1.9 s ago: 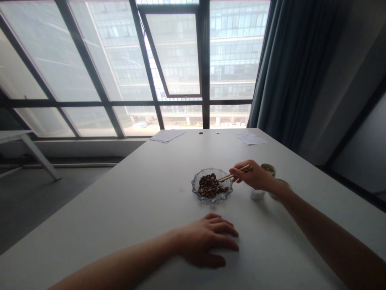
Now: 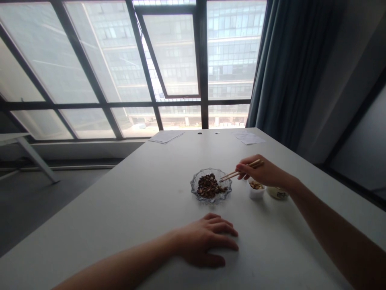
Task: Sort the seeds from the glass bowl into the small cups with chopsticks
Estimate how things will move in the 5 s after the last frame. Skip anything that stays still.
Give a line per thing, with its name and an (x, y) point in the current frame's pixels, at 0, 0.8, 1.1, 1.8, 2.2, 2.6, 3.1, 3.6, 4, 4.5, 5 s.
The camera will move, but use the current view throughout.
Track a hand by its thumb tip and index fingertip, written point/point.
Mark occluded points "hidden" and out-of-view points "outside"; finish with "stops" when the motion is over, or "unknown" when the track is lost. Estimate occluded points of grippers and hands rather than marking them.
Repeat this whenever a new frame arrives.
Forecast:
pair of wooden chopsticks: (242, 171) (240, 171) (287, 155) (292, 162) (261, 157) (231, 175) stops
right hand: (234, 168)/(236, 176) (234, 166)/(236, 174) (276, 146)/(277, 158) (279, 154)/(282, 164) (256, 152)/(253, 161) (225, 175)/(227, 181) (225, 175)/(227, 182) (225, 174)/(227, 181) (226, 171)/(229, 180) stops

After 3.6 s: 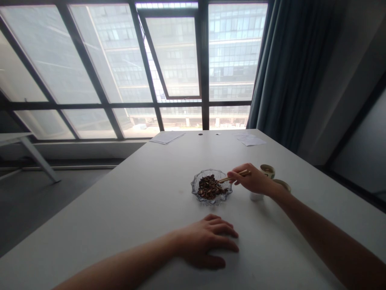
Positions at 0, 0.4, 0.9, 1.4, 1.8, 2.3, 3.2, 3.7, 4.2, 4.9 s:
pair of wooden chopsticks: (233, 176) (234, 176) (237, 176) (235, 176) (259, 162) (292, 167) (237, 176) (235, 177) (234, 176) (272, 156)
right hand: (225, 175)/(227, 182) (227, 172)/(230, 181) (229, 173)/(233, 182) (228, 172)/(231, 181) (251, 156)/(250, 165) (276, 161)/(284, 170) (230, 172)/(232, 180) (228, 173)/(232, 183) (228, 171)/(232, 179) (262, 146)/(266, 155)

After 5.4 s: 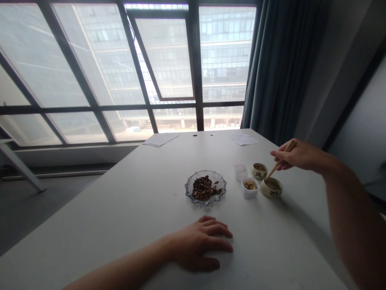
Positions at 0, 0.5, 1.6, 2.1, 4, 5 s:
pair of wooden chopsticks: (279, 162) (245, 162) (230, 177) (265, 154) (234, 198) (247, 186)
left hand: (219, 275)/(234, 252) (219, 276)/(234, 253) (221, 278)/(234, 252) (220, 281)/(234, 254) outside/(244, 268) (229, 253)/(234, 258)
right hand: (264, 157)/(275, 162) (239, 157)/(238, 165) (221, 170)/(227, 179) (254, 146)/(258, 155) (251, 189)/(240, 196) (262, 182)/(254, 186)

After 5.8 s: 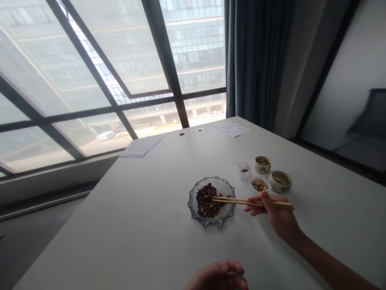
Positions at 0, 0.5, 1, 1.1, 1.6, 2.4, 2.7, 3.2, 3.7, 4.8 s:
pair of wooden chopsticks: (252, 203) (253, 203) (283, 176) (283, 176) (272, 183) (269, 189) (282, 178) (258, 199) (251, 204) (251, 204)
right hand: (260, 194)/(249, 201) (259, 195)/(251, 200) (297, 167)/(281, 174) (298, 167)/(282, 173) (289, 174)/(272, 179) (279, 181)/(266, 185) (293, 170)/(280, 175) (266, 192)/(254, 198) (256, 195)/(247, 201) (258, 195)/(248, 202)

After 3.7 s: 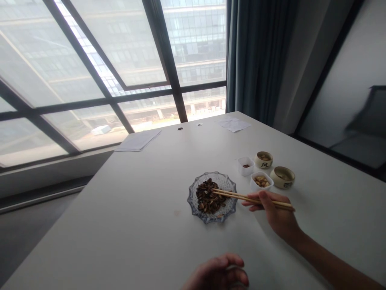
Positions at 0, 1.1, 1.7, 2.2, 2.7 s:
pair of wooden chopsticks: (253, 200) (253, 200) (248, 200) (285, 184) (348, 198)
right hand: (259, 191)/(248, 197) (261, 191)/(249, 197) (252, 193)/(244, 199) (295, 177)/(281, 182) (367, 186)/(344, 192)

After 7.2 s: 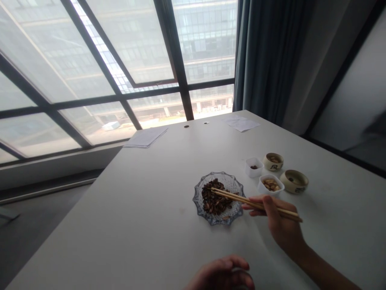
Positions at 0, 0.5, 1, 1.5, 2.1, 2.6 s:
pair of wooden chopsticks: (255, 204) (311, 175) (269, 196) (260, 201) (303, 175) (265, 197)
right hand: (262, 195)/(250, 201) (324, 162)/(303, 171) (281, 183)/(265, 191) (266, 190)/(255, 197) (316, 162)/(297, 171) (271, 186)/(260, 193)

